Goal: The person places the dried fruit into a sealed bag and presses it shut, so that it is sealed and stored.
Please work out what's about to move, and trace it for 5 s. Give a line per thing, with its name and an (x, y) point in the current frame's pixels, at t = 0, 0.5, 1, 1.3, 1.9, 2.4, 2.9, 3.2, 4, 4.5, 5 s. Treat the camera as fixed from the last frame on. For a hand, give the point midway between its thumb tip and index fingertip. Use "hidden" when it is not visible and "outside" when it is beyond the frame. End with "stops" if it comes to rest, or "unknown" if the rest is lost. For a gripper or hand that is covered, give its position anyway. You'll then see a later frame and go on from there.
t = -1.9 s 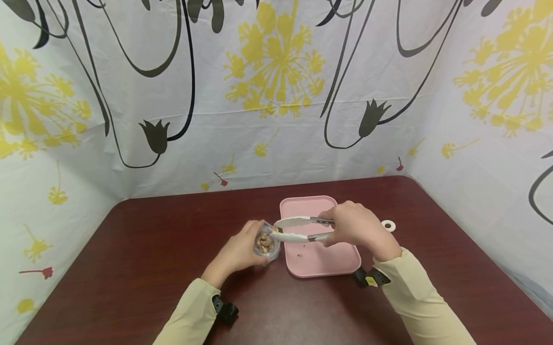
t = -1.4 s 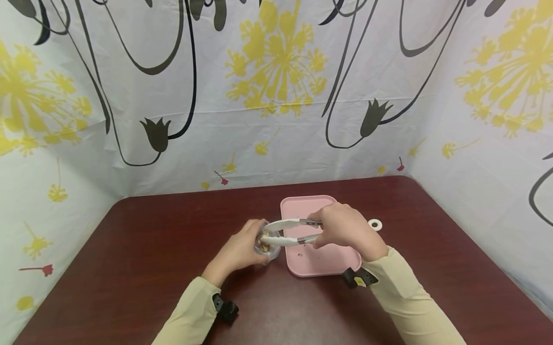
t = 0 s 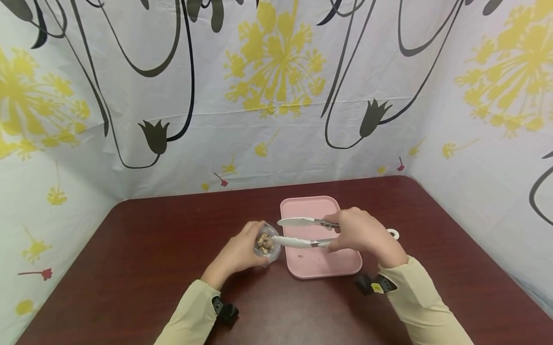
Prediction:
white and steel kitchen tongs: (330, 234) (339, 233) (347, 231) (351, 231) (360, 232) (370, 228) (379, 225) stops
right hand: (330, 240) (337, 237) (346, 231) (350, 234) (359, 236) (369, 234) (380, 228) stops

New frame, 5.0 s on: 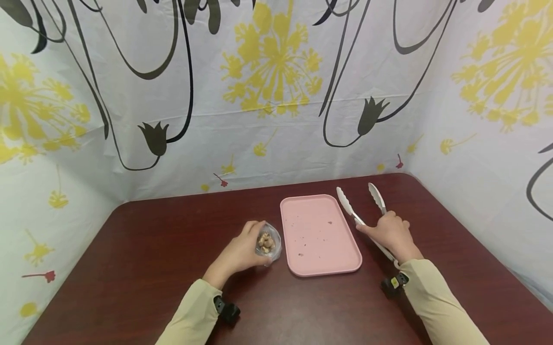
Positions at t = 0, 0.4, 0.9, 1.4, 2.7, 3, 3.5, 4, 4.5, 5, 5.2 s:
clear zip bag of dried fruit: (268, 242) (268, 243) (268, 244) (266, 245) (265, 251) (265, 252) (266, 253) (266, 256) (267, 252) (267, 246) (267, 243)
left hand: (274, 240) (274, 240) (270, 240) (266, 240) (254, 240) (256, 240) (256, 242) (255, 242) (253, 236) (250, 232) (249, 230)
right hand: (377, 227) (379, 227) (379, 223) (372, 212) (302, 250) (292, 252) (292, 259) (295, 253) (299, 246) (299, 232) (300, 230)

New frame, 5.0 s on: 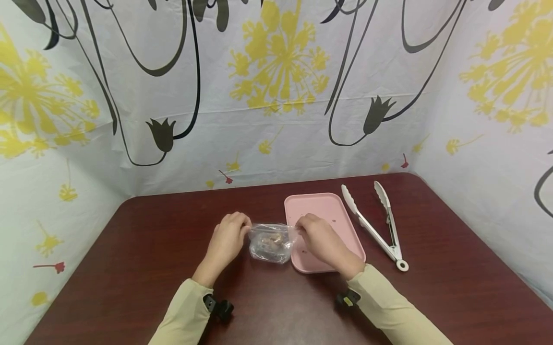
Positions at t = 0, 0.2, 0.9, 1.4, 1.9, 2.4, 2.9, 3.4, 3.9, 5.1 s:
clear zip bag of dried fruit: (271, 242) (272, 240) (274, 233) (279, 228) (283, 225) (280, 227) (276, 219) (277, 214) stops
left hand: (255, 228) (254, 226) (256, 221) (259, 218) (265, 217) (262, 216) (256, 210) stops
right hand: (303, 230) (304, 227) (303, 220) (306, 214) (310, 210) (308, 214) (302, 233) (302, 229) (304, 215) (307, 213)

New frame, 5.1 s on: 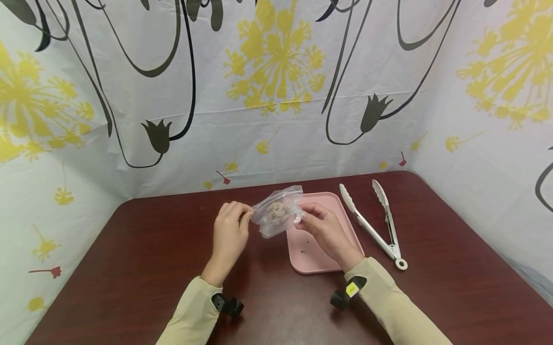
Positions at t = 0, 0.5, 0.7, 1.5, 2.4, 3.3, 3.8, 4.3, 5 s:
left hand: (257, 211) (258, 211) (259, 211) (257, 208) (249, 201) (245, 195) stops
right hand: (305, 213) (307, 215) (308, 216) (311, 222) (315, 228) (308, 225) (308, 226) (310, 233) (314, 234)

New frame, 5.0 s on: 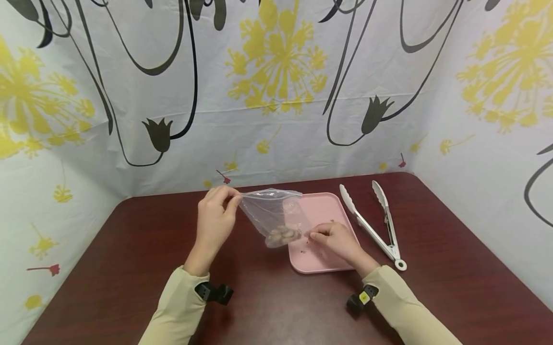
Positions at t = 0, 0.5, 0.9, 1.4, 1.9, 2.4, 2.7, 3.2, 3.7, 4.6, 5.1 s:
clear zip bag of dried fruit: (276, 217) (270, 220) (270, 218) (276, 211) (281, 200) (284, 195) (284, 195) (285, 197) stops
left hand: (246, 196) (249, 194) (252, 193) (253, 200) (270, 223) (272, 218) (271, 219) (273, 226) (275, 231) (273, 223) (274, 231)
right hand: (314, 234) (306, 209) (300, 202) (303, 193) (312, 180) (317, 178) (317, 177) (319, 172) (324, 166) stops

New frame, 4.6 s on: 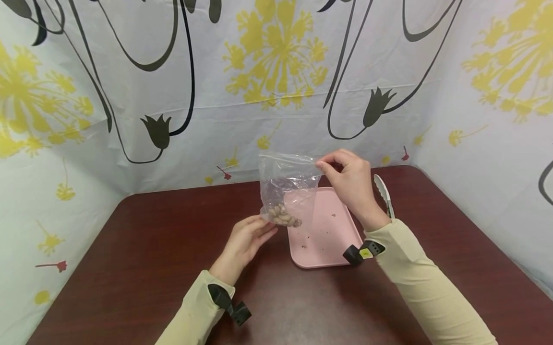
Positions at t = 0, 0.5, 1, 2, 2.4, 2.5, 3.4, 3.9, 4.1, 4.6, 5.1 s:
clear zip bag of dried fruit: (288, 190) (289, 192) (288, 195) (283, 199) (283, 203) (284, 202) (274, 190) (273, 188) (272, 188) (271, 189) (271, 194)
left hand: (273, 219) (274, 226) (270, 234) (272, 205) (268, 180) (267, 180) (254, 167) (252, 164) (250, 163) stops
right hand: (323, 163) (323, 163) (321, 164) (315, 171) (313, 174) (312, 174) (320, 188) (311, 211) (307, 213) (309, 216) (310, 218)

